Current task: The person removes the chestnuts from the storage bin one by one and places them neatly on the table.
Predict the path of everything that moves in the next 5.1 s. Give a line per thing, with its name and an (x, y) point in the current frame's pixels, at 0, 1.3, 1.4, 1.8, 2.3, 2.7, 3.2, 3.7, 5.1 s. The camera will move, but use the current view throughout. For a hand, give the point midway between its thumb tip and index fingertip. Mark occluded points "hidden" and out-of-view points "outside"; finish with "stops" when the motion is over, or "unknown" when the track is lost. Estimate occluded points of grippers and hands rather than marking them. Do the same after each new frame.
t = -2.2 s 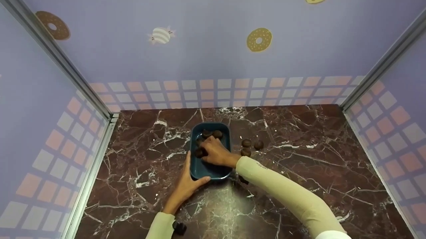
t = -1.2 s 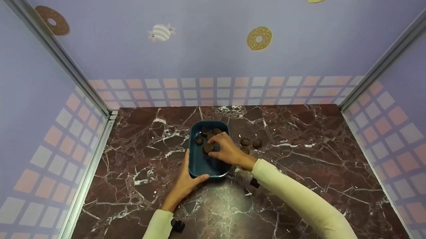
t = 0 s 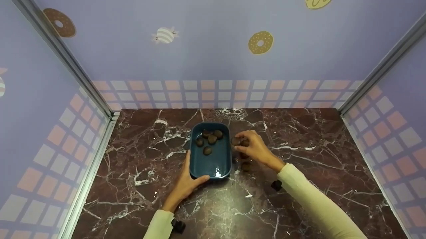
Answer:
brown chestnut: (236, 141) (262, 141) (264, 141) (268, 145) (270, 147) (270, 147) (269, 147) hidden (270, 147)
right hand: (233, 139) (259, 138) (261, 139) (265, 142) (267, 145) (267, 145) (267, 144) (260, 140) (229, 140)

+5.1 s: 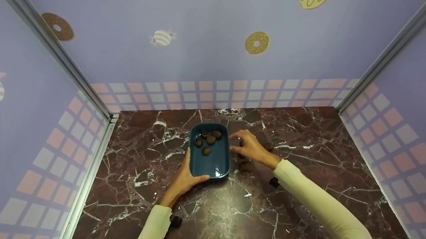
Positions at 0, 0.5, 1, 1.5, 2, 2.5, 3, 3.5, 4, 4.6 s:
brown chestnut: (206, 151) (206, 151) (206, 151) (206, 151) (203, 157) (201, 162) (201, 164) (209, 158) (223, 151) (245, 151)
right hand: (227, 140) (217, 143) (208, 146) (205, 149) (202, 155) (200, 159) (199, 160) (207, 155) (220, 148) (243, 148)

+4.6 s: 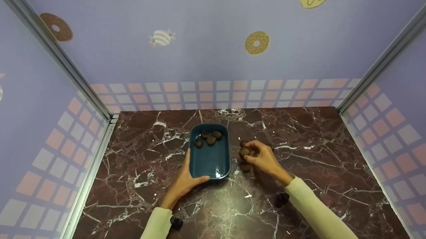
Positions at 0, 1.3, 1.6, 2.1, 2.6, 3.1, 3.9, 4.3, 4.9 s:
brown chestnut: (245, 151) (257, 158) stops
right hand: (243, 149) (256, 155) (256, 154) (255, 154) (257, 153) (252, 152) (230, 145) (219, 145) (206, 142)

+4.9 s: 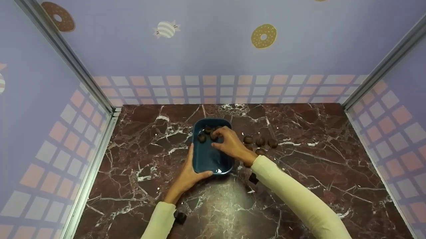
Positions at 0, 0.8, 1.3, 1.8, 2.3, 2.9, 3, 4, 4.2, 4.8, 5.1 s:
brown chestnut: (214, 135) (212, 136) (210, 141) (213, 142) (220, 143) (236, 141) (238, 140) (263, 148) (268, 151) (275, 155) (276, 154)
right hand: (210, 137) (209, 135) (207, 142) (210, 142) (217, 143) (232, 139) (234, 139) (259, 146) (264, 149) (271, 152) (272, 152)

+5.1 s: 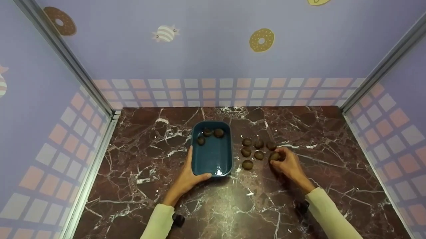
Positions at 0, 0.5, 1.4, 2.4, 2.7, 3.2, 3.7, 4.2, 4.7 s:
right hand: (271, 154) (269, 154) (272, 152) (277, 149) (272, 144) (254, 142) (234, 139) (221, 135) (208, 139)

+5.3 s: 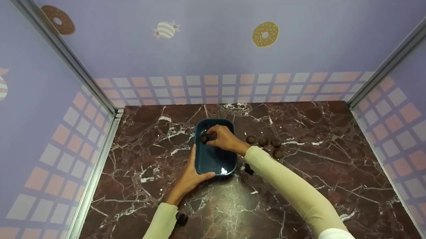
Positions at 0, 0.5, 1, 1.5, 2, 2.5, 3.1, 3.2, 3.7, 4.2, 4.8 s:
brown chestnut: (204, 138) (204, 138) (203, 140) (202, 148) (204, 154) (214, 154) (227, 153) (229, 154) (240, 154) (257, 156) (265, 162)
right hand: (205, 136) (203, 137) (201, 139) (200, 146) (202, 151) (211, 152) (224, 151) (226, 152) (237, 152) (255, 154) (263, 160)

